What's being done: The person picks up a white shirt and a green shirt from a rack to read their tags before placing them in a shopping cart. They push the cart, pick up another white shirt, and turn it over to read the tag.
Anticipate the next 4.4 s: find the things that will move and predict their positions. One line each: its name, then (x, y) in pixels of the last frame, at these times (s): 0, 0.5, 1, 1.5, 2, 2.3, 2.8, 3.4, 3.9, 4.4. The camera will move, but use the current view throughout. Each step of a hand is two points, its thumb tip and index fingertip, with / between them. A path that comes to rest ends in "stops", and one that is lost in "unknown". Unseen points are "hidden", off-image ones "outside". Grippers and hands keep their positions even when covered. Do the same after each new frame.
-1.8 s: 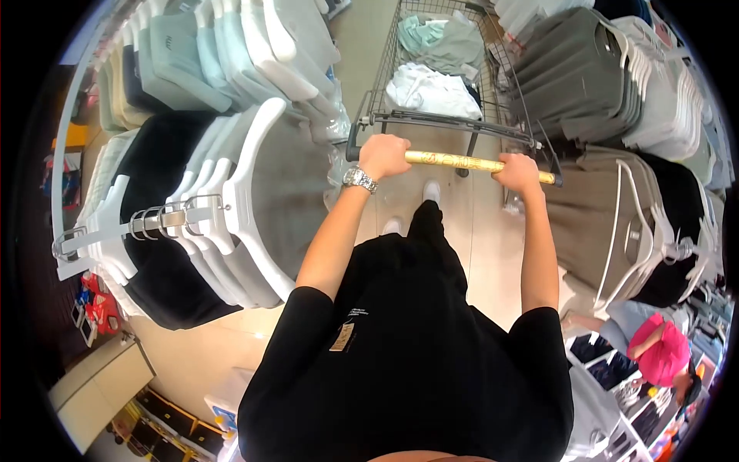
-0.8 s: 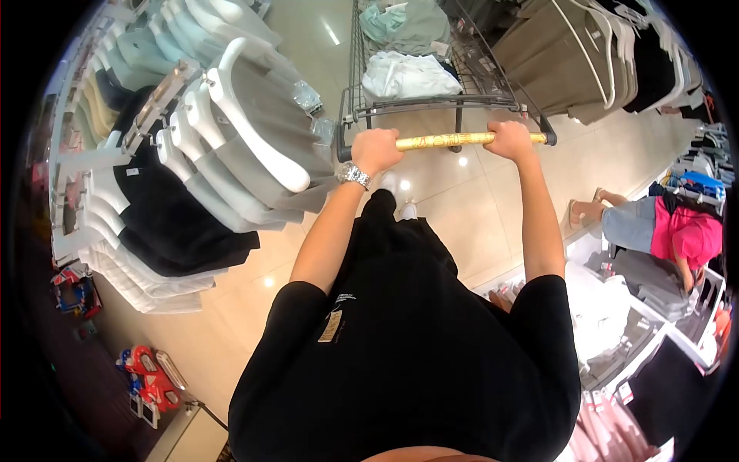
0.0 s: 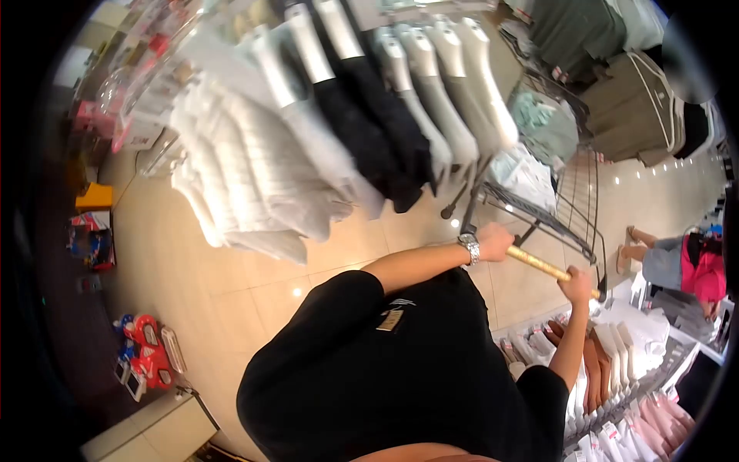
wire shopping cart with yellow handle: (543, 173) (508, 230) (424, 295) (343, 344) (274, 358) (237, 362) (198, 360) (170, 353) (155, 327) (146, 294)
left hand: (497, 250)/(498, 246) (439, 284)/(441, 277) (355, 324)/(357, 317) (287, 345)/(288, 340) (238, 342)/(239, 338) (209, 342)/(209, 339) (181, 345)/(181, 342) (164, 349)/(163, 347) (160, 348)/(159, 345) (154, 327)/(153, 325)
right hand: (559, 279)/(566, 276) (505, 328)/(514, 325) (413, 375)/(422, 375) (331, 394)/(339, 398) (276, 390)/(282, 392) (241, 386)/(246, 389) (208, 383)/(211, 385) (185, 379)/(188, 381) (179, 369)/(181, 369) (169, 335)/(170, 335)

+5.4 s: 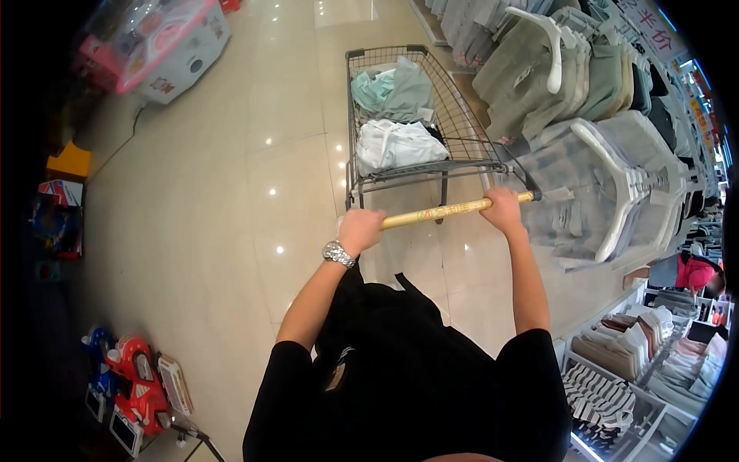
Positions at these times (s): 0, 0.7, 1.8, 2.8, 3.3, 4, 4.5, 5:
wire shopping cart with yellow handle: (406, 129) (413, 84) (416, 98) (410, 99) (425, 96) (426, 100) (431, 68) (431, 68)
pale blue-white patterned shirt: hidden hidden (406, 14) (425, 18) outside outside outside outside
left hand: (378, 226)/(377, 224) (409, 108)/(414, 99) (369, 20)/(370, 23) (416, 21)/(412, 25) outside outside outside outside
right hand: (487, 209)/(488, 200) (469, 108)/(468, 112) (478, 92)/(476, 96) (474, 95)/(472, 100) (469, 90)/(469, 95) (468, 100)/(468, 108) outside outside

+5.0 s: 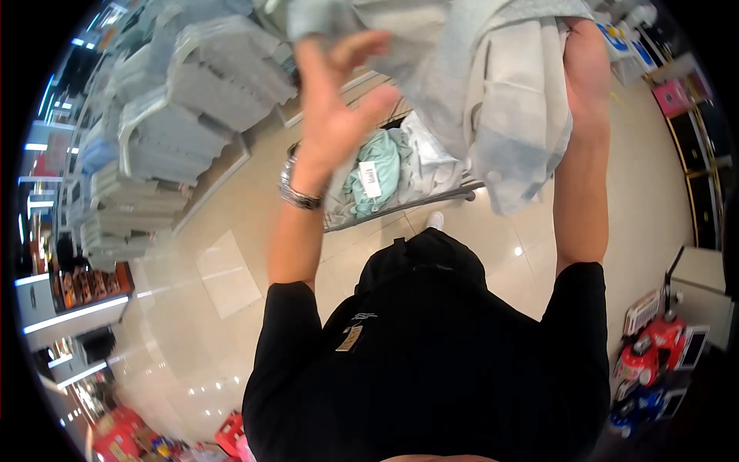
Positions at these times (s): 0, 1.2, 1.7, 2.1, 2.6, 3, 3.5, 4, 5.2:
pale blue-white patterned shirt: (485, 87) (661, 178) (657, 113) (637, 73) (622, 44) (596, 19) outside outside outside
left hand: (399, 89)/(357, 36) (666, 151)/(666, 134) (633, 92)/(641, 74) (603, 53)/(608, 42) (586, 21)/(596, 15) outside outside outside outside
right hand: outside (693, 181)/(690, 175) (677, 98)/(672, 93) (652, 69)/(646, 64) (629, 41)/(622, 40) (603, 22)/(598, 20) (566, 12)/(547, 2) outside outside

